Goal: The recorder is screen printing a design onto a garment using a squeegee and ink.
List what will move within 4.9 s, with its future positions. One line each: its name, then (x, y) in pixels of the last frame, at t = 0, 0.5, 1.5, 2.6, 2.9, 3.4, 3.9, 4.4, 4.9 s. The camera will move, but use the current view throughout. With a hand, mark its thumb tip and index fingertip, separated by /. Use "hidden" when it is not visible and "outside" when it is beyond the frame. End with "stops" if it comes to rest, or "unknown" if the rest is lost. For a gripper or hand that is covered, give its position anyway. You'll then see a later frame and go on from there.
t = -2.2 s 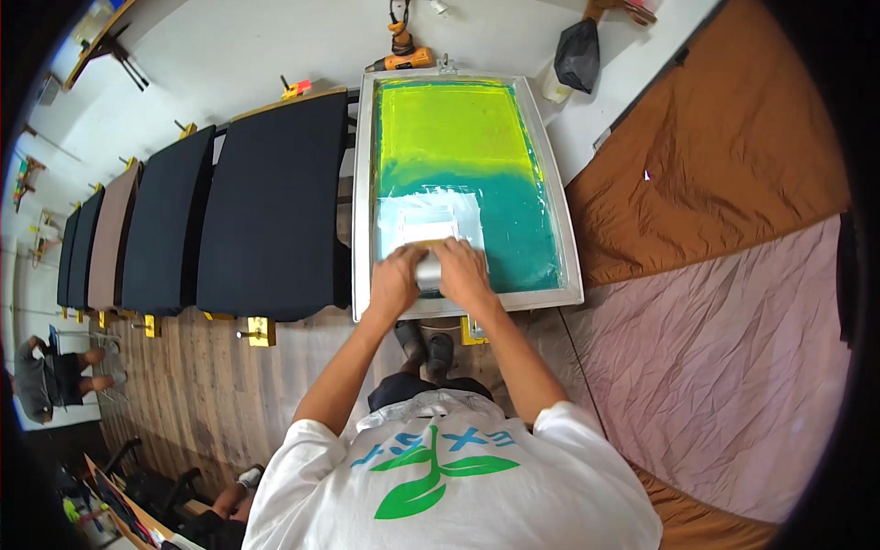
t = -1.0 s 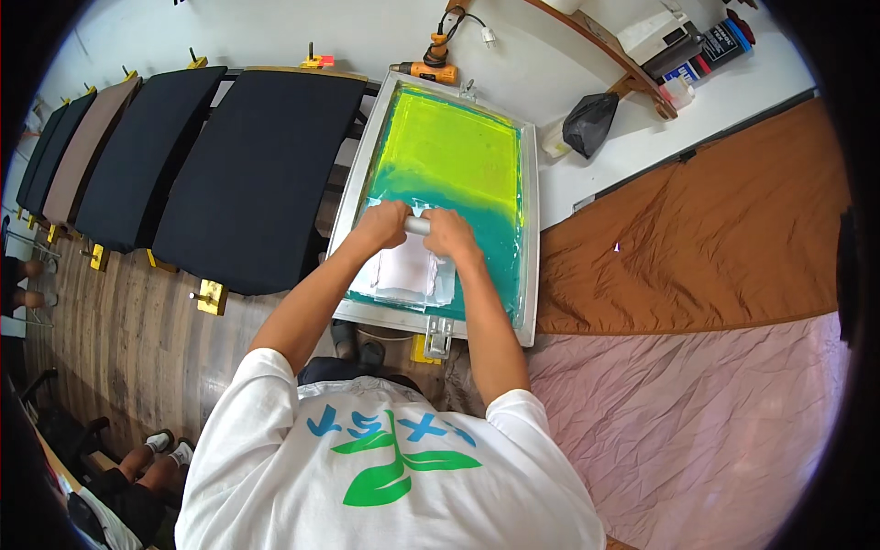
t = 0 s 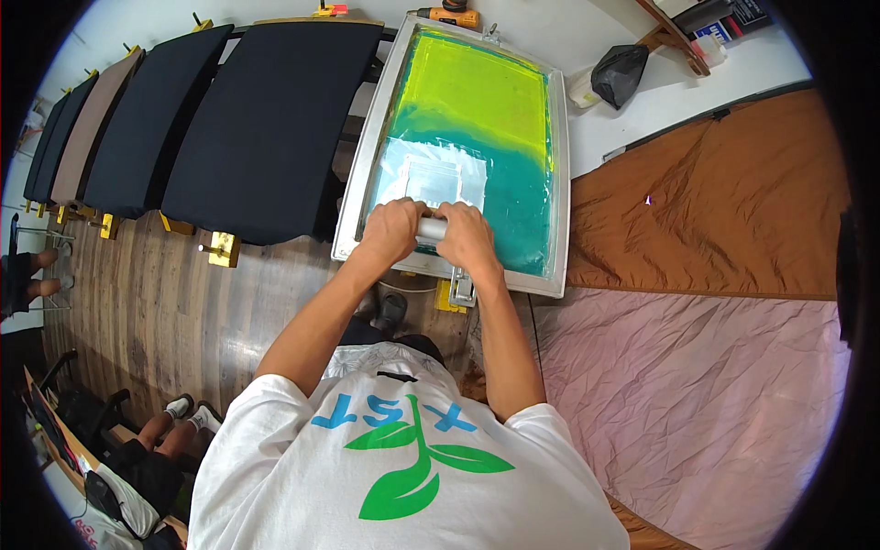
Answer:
squeegee with metal handle: (432, 228) (432, 245) stops
left hand: (406, 227)/(424, 216) (405, 253)/(423, 234) (408, 261)/(423, 240) stops
right hand: (449, 237)/(440, 219) (448, 269)/(444, 232) (472, 308)/(458, 326) (468, 308)/(462, 325) (469, 310)/(463, 328) (469, 307)/(464, 324) stops

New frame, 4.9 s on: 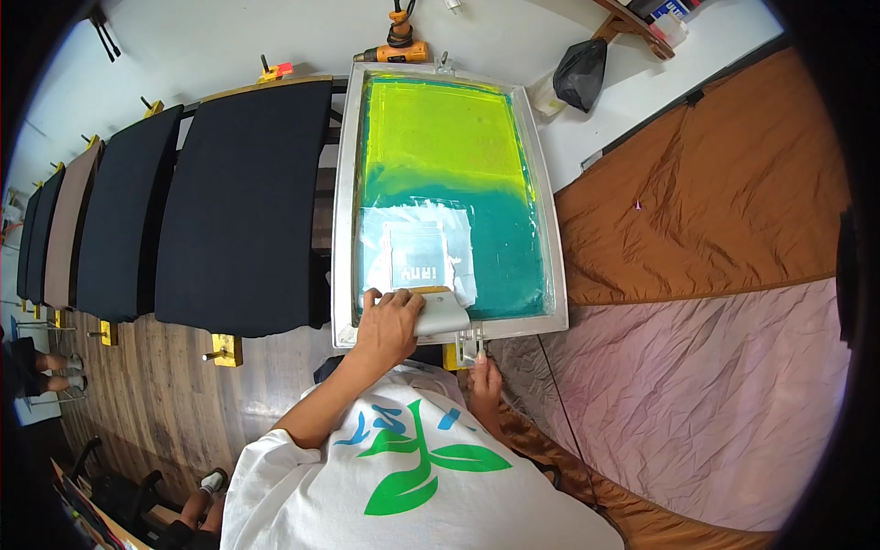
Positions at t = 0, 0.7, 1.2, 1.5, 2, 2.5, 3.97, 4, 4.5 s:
squeegee with metal handle: (430, 311) (427, 310) (426, 282) (419, 269) (425, 259) (435, 319) (417, 279) (417, 287) (411, 243)
left hand: (407, 333)/(419, 302) (404, 324)/(417, 298) (405, 293)/(413, 279) (396, 277)/(414, 256) (401, 271)/(412, 258) (410, 331)/(422, 308) (394, 285)/(412, 268) (394, 297)/(411, 278) (397, 261)/(404, 241)
right hand: (480, 359)/(470, 371) (449, 327)/(435, 294) (450, 291)/(442, 282) (439, 278)/(432, 260) (447, 270)/(435, 257) (456, 327)/(439, 302) (440, 288)/(428, 266) (440, 299)/(428, 276) (436, 256)/(428, 243)

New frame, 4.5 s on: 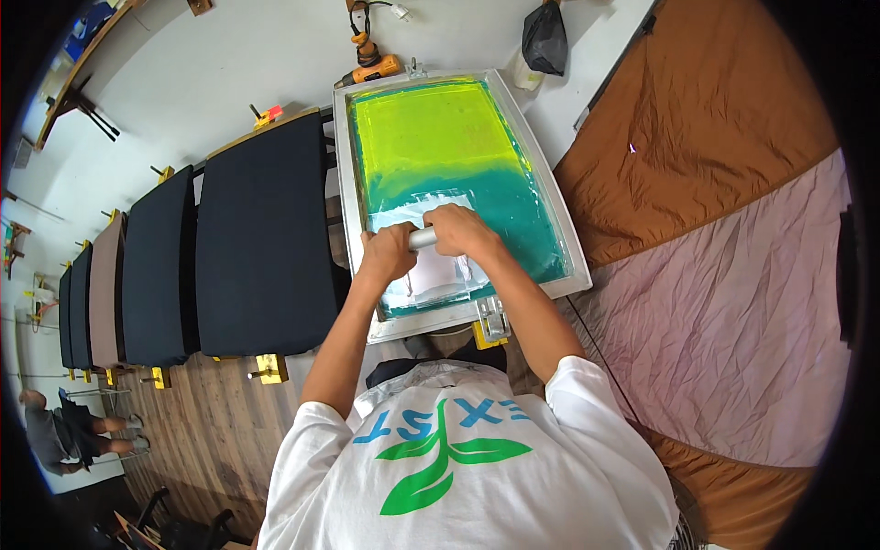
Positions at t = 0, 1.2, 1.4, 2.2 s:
squeegee with metal handle: (421, 238) (437, 284) (440, 292) (426, 239)
left hand: (411, 257)/(414, 238) (417, 295)/(429, 275) (418, 302)/(429, 284) (407, 256)/(420, 240)
right hand: (446, 245)/(436, 235) (460, 287)/(445, 270) (465, 294)/(450, 282) (448, 246)/(437, 236)

